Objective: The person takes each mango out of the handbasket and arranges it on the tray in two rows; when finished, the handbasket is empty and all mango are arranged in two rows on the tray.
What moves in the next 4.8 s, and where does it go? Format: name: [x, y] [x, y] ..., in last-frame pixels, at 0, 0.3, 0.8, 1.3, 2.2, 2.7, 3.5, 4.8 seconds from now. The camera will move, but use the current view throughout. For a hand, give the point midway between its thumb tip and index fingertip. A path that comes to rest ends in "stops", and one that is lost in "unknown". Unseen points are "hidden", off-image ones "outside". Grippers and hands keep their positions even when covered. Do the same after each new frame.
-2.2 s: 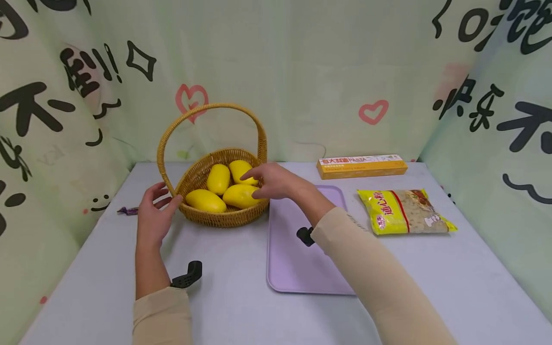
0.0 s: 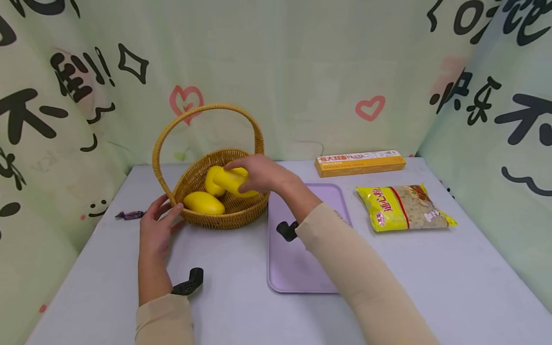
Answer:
yellow mango: [235, 182] [248, 173] [280, 172] [290, 189] [288, 198] [287, 198] [285, 198] [284, 194]
right hand: [241, 180] [254, 170] [286, 166] [295, 180] [295, 192] [293, 191] [291, 185] [248, 167]

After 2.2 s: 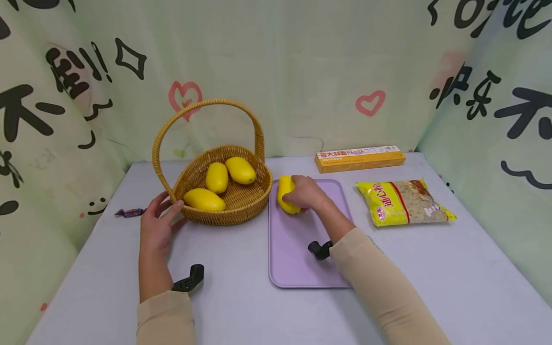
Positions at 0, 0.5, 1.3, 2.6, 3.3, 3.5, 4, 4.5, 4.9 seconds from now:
right hand: [296, 188] [294, 188] [292, 182] [249, 164] [242, 164] [241, 165] [243, 169] [240, 172] [237, 167]

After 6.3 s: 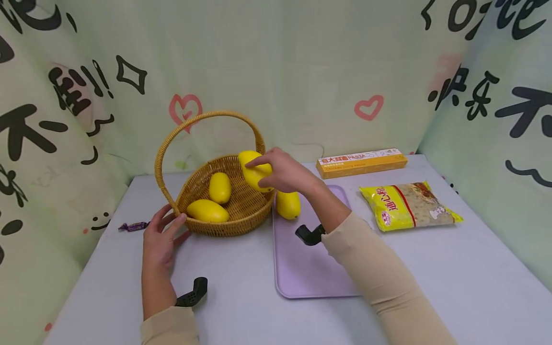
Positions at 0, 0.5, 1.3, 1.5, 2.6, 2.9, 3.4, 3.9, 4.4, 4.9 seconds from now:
yellow mango: [256, 172] [283, 175] [312, 184] [318, 187] [326, 202] stops
right hand: [261, 177] [288, 181] [315, 187] [321, 189] [327, 200] [326, 198] [324, 191] [316, 180] [297, 174] [280, 169]

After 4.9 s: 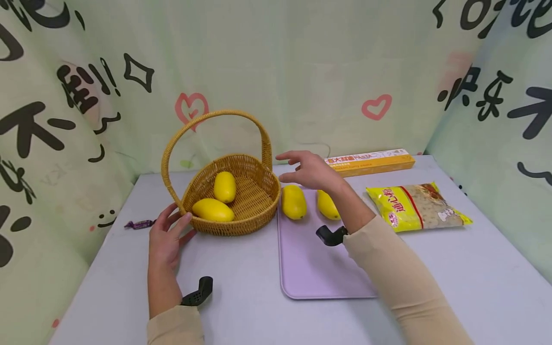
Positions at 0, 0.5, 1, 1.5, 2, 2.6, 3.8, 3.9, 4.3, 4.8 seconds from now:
yellow mango: [225, 187] [225, 187] [225, 187] [225, 187] [224, 186] [224, 187] [222, 181] [222, 178] [225, 174] [233, 178]
right hand: [286, 169] [268, 165] [251, 166] [237, 165] [231, 173] [229, 183] [228, 179] [228, 175] [231, 173] [241, 177]

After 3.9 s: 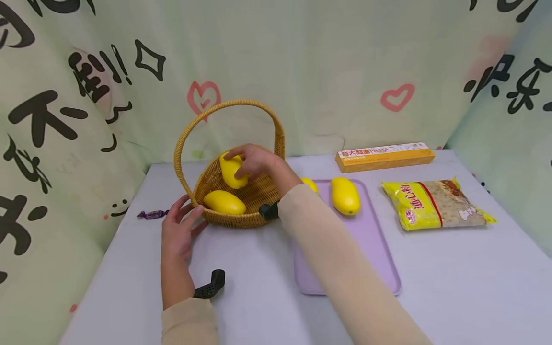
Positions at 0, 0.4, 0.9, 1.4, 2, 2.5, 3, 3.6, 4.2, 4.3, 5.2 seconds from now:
yellow mango: [233, 171] [237, 167] [245, 171] [260, 175] [281, 177] [298, 208] [311, 235] [312, 246] stops
right hand: [239, 168] [243, 167] [254, 171] [269, 175] [291, 178] [308, 208] [320, 232] [320, 242] [321, 241] [321, 242] [317, 205]

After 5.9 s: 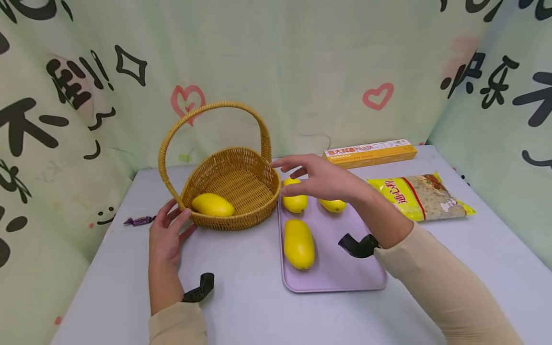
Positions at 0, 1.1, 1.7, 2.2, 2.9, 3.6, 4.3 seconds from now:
yellow mango: [213, 205] [213, 205] [213, 205] [213, 205] [214, 206] [217, 199] [220, 191]
right hand: [284, 180] [238, 172] [224, 182] [215, 186] [215, 202] [217, 197] [221, 185]

